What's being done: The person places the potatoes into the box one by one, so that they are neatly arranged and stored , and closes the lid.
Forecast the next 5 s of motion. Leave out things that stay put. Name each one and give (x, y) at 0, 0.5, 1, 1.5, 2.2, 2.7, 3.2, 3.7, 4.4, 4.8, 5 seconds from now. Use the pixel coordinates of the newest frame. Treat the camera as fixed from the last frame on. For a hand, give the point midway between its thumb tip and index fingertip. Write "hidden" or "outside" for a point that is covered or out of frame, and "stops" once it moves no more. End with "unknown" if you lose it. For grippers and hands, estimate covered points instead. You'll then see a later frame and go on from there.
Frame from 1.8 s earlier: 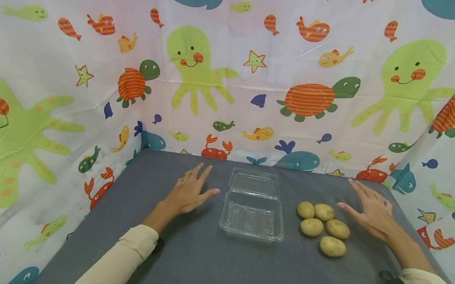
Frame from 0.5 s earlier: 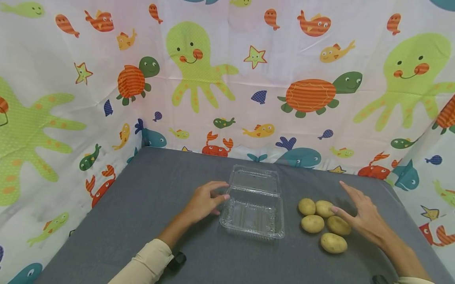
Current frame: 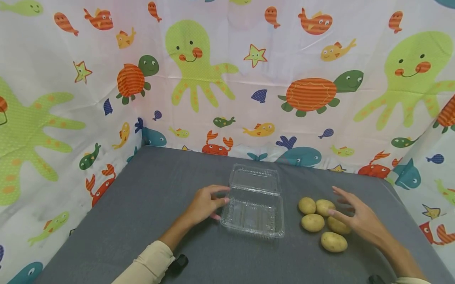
right hand: (329, 196) (325, 199) (322, 201) (321, 203) (322, 200) (325, 199) (322, 201) stops

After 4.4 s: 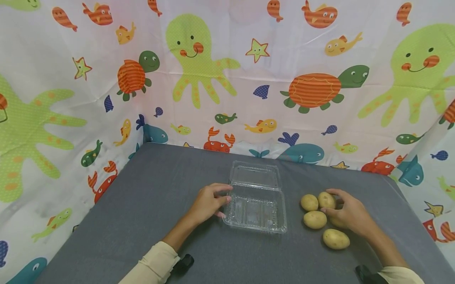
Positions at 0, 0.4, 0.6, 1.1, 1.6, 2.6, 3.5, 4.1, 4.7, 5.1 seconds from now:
small yellow potato: (326, 201) (326, 201) (327, 201) (327, 201) (327, 201) (324, 195) (299, 198) (286, 201) (276, 203) (268, 203)
right hand: (323, 200) (323, 199) (323, 199) (322, 199) (323, 199) (321, 193) (296, 196) (284, 199) (274, 202) (268, 201)

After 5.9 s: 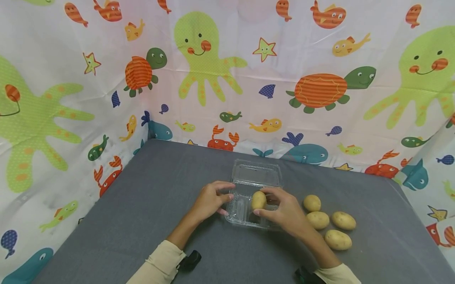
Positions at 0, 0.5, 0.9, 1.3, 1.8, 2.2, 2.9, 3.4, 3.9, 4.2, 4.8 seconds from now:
small yellow potato: (259, 201) (254, 201) (250, 200) (245, 201) stops
right hand: (259, 199) (254, 199) (249, 198) (245, 198) (241, 197) (239, 197) (240, 196) (241, 196) (243, 198) stops

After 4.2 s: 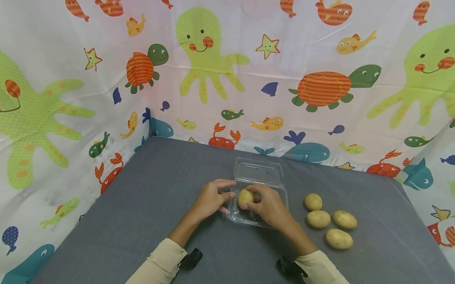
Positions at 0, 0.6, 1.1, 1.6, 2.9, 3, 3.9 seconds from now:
right hand: (245, 197) (246, 196) (248, 196) (252, 194) (284, 194) (287, 194) (304, 195)

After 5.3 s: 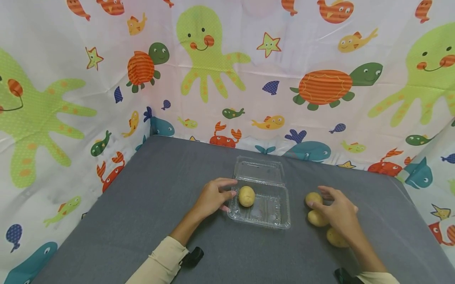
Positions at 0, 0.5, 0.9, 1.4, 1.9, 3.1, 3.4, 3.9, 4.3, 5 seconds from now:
small yellow potato: (314, 200) (313, 200) (313, 199) (314, 199) (314, 197) (304, 194) (300, 193) (292, 194) (285, 195) (275, 196)
right hand: (313, 193) (311, 196) (311, 195) (312, 195) (313, 193) (302, 191) (296, 191) (289, 191) (282, 193) (275, 193)

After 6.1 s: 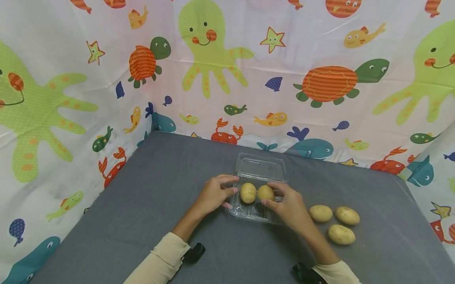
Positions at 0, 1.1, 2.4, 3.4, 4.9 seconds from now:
right hand: (266, 191) (262, 193) (261, 194) (270, 190) (305, 194)

